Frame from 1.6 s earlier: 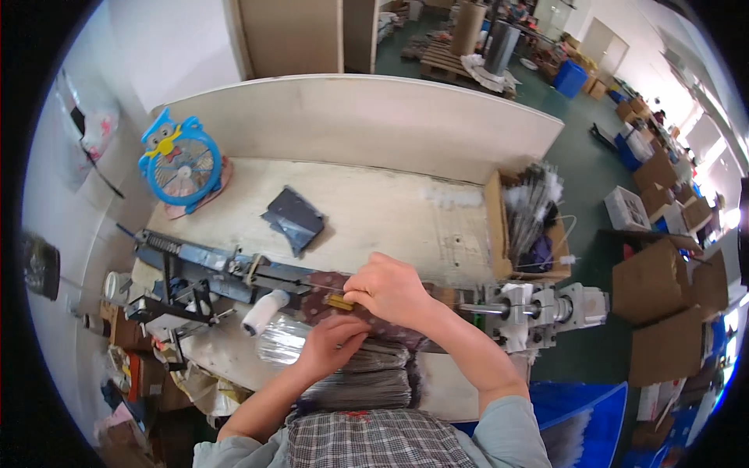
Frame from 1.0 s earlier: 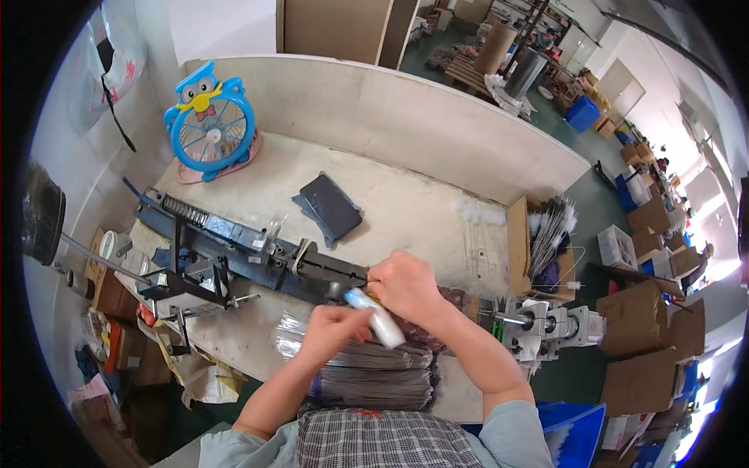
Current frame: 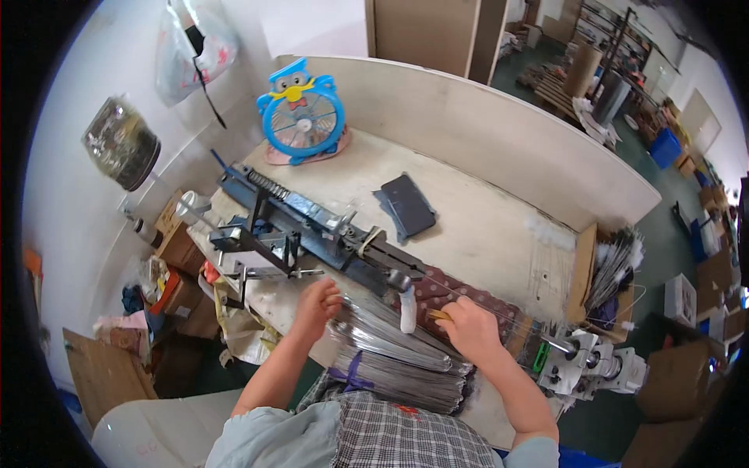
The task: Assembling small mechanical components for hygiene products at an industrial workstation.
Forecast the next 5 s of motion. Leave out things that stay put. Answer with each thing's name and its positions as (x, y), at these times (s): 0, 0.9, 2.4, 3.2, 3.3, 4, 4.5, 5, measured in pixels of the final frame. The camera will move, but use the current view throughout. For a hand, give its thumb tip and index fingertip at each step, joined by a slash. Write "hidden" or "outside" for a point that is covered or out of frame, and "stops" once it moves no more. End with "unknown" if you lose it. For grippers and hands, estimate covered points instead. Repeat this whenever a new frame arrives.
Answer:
small yellow brass comb tool: (439, 315) (473, 296) (443, 291) (438, 279) (440, 277) (429, 278) (438, 279) (440, 279)
tuft of white bristles: hidden (455, 293) (444, 282) (438, 282) (437, 279) (432, 281) (435, 280) (442, 287)
left hand: (325, 279)/(331, 283) (446, 306)/(452, 310) (411, 277)/(436, 282) (432, 291)/(435, 287) (429, 288)/(436, 286) (409, 282)/(430, 281) (429, 288)/(435, 284) (436, 291)/(433, 289)
right hand: (440, 323)/(449, 318) (485, 303)/(485, 292) (436, 296)/(446, 278) (445, 300)/(442, 284) (445, 298)/(442, 281) (429, 289)/(436, 273) (445, 299)/(446, 283) (449, 299)/(454, 285)

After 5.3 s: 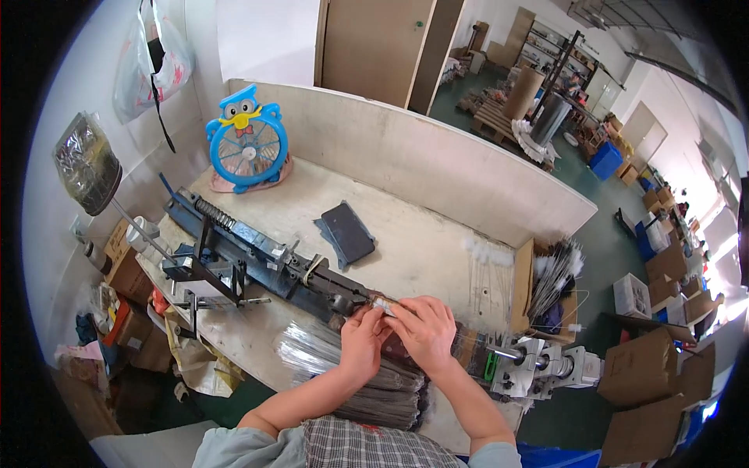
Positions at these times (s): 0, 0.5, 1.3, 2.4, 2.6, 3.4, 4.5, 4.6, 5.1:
small yellow brass comb tool: (386, 302) (384, 303) (386, 313) (381, 318) (381, 318) (381, 318) hidden hidden (378, 316)
white-wrapped clamp lever: hidden hidden hidden (365, 338) (365, 338) (365, 338) (325, 319) (296, 306) (361, 336)
thin metal brush wire: hidden hidden hidden hidden hidden (521, 285) (384, 296) (387, 297) (400, 304)
tuft of white bristles: (383, 305) (379, 306) (404, 309) (404, 309) (404, 309) (404, 309) hidden hidden hidden
left hand: (377, 310)/(380, 306) (375, 310)/(380, 306) (344, 303)/(379, 306) (225, 327)/(231, 325) (321, 325)/(327, 319) (425, 361)/(427, 370) (334, 321)/(352, 337) (306, 308)/(318, 323) (367, 331)/(358, 338)
right hand: (393, 321)/(397, 308) (392, 322)/(394, 307) (409, 333)/(410, 324) (409, 368)/(412, 368) (418, 366)/(418, 362) (538, 324)/(535, 312) (370, 306)/(372, 304) (367, 306)/(368, 304) (379, 306)/(379, 301)

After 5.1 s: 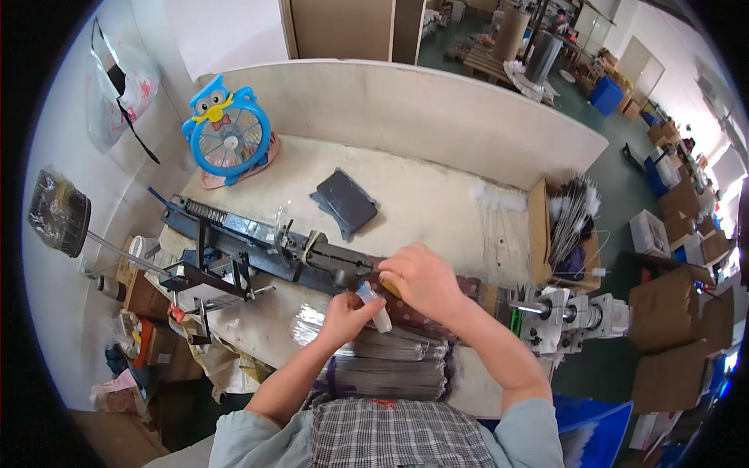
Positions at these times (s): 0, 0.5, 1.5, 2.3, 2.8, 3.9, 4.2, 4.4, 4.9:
small yellow brass comb tool: (390, 285) (403, 285) (429, 284) (400, 274) (398, 279) (395, 270) (392, 269) (393, 272) (400, 269)
white-wrapped clamp lever: (376, 309) (365, 306) (329, 292) stops
thin metal brush wire: (403, 274) (419, 281) stops
tuft of white bristles: hidden hidden (410, 283) (391, 273) (382, 276) (388, 278) stops
left hand: (381, 303)/(373, 311) (367, 312)/(360, 305) (407, 292)/(416, 296) (382, 279)/(393, 286) (365, 276)/(387, 275) (373, 279)/(387, 277) (366, 279)/(384, 276) (368, 279)/(387, 275) (361, 276)/(386, 272)
right hand: (388, 275)/(387, 270) (391, 297)/(393, 285) (440, 286)/(440, 279) (404, 271)/(404, 267) (393, 286)/(397, 267) (401, 287)/(403, 267) (393, 283)/(396, 264) (393, 287)/(398, 266) (412, 286)/(419, 269)

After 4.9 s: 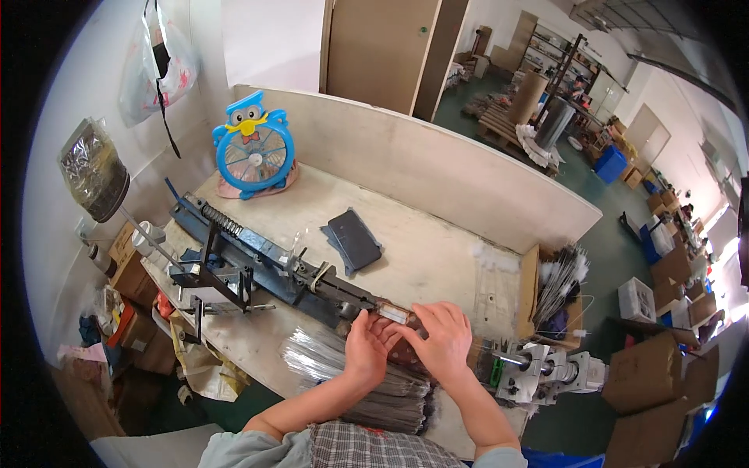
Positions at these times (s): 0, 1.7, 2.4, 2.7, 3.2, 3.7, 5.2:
small yellow brass comb tool: (398, 310) (385, 326) stops
white-wrapped clamp lever: (338, 318) (338, 318) (338, 318) (338, 318) (338, 318) (338, 318) (360, 333)
thin metal brush wire: (444, 337) (444, 337) (444, 337) (474, 344) hidden hidden hidden
thin metal brush wire: hidden hidden (441, 361) (456, 344) (477, 318) (400, 330) (427, 329)
tuft of white bristles: (393, 314) (409, 324) (409, 324) hidden hidden hidden hidden
left hand: (361, 311)/(384, 311) (333, 337)/(339, 332) (402, 360)/(411, 377) (452, 353)/(461, 344) (474, 327)/(476, 322) (384, 369)/(391, 361) (369, 347)/(358, 344)
right hand: (407, 327)/(416, 312) (428, 379)/(426, 372) (530, 346)/(527, 333) (555, 332)/(557, 325) (495, 334)/(495, 329) (440, 333)/(442, 329) (388, 332)/(389, 317)

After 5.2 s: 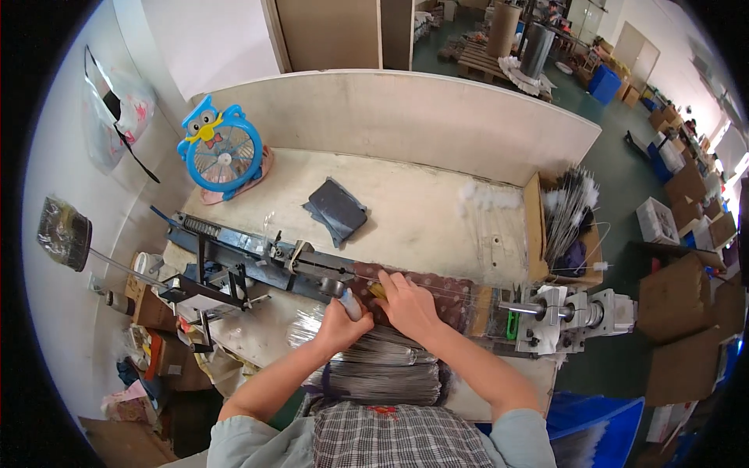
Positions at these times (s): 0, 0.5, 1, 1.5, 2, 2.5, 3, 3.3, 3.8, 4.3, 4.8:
small yellow brass comb tool: (378, 290) (393, 306) (409, 299) (425, 312) (391, 259) (392, 282) (381, 280) (380, 274) (383, 277) (384, 278) (376, 276)
tuft of white bristles: hidden hidden (285, 310) (406, 282) (375, 275) (378, 279) (376, 279) (375, 278) (382, 283) (385, 281) (373, 279)
left hand: (371, 318)/(360, 316) (251, 306)/(263, 310) (281, 316)/(284, 319) (404, 290)/(410, 293) (372, 285)/(379, 287) (368, 279)/(389, 289) (366, 285)/(375, 283) (374, 285)/(377, 284) (379, 286)/(380, 282) (366, 284)/(376, 283) (357, 284)/(376, 279)
right hand: (385, 298)/(383, 282) (398, 312)/(401, 305) (422, 301)/(419, 290) (436, 314)/(434, 303) (405, 269)/(403, 259) (393, 278)/(393, 278) (387, 289)/(388, 271) (393, 294)/(388, 281) (397, 294)/(392, 277) (394, 290)/(395, 273) (381, 291)/(378, 275)

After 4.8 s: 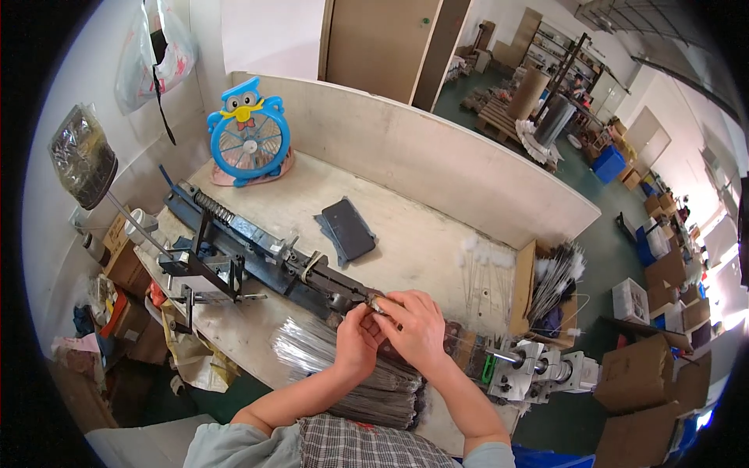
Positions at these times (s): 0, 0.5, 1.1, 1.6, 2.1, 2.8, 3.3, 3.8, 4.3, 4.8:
small yellow brass comb tool: (377, 302) (385, 307) (385, 304) (385, 302) (387, 302) (388, 309) (390, 322) (377, 317) stops
white-wrapped clamp lever: (362, 327) (362, 327) (362, 327) (362, 327) (362, 327) (362, 327) (362, 327) (362, 327) (362, 327) (335, 316)
tuft of white bristles: (376, 304) (381, 306) (384, 307) (382, 307) (385, 307) (393, 310) stops
left hand: (358, 306)/(377, 304) (377, 309)/(382, 306) (381, 310)/(381, 308) (382, 312)/(382, 309) (383, 312)/(381, 307) (339, 299)/(374, 310) (358, 319)/(369, 315) (153, 298)/(162, 303) (282, 323)/(291, 320) (326, 299)/(348, 322)
right hand: (382, 317)/(384, 302) (395, 321)/(398, 308) (396, 320)/(400, 306) (396, 321)/(396, 308) (397, 319)/(399, 308) (412, 331)/(413, 324) (410, 339)/(412, 330) (396, 373)/(397, 369) (422, 374)/(418, 372) (434, 379)/(428, 368)

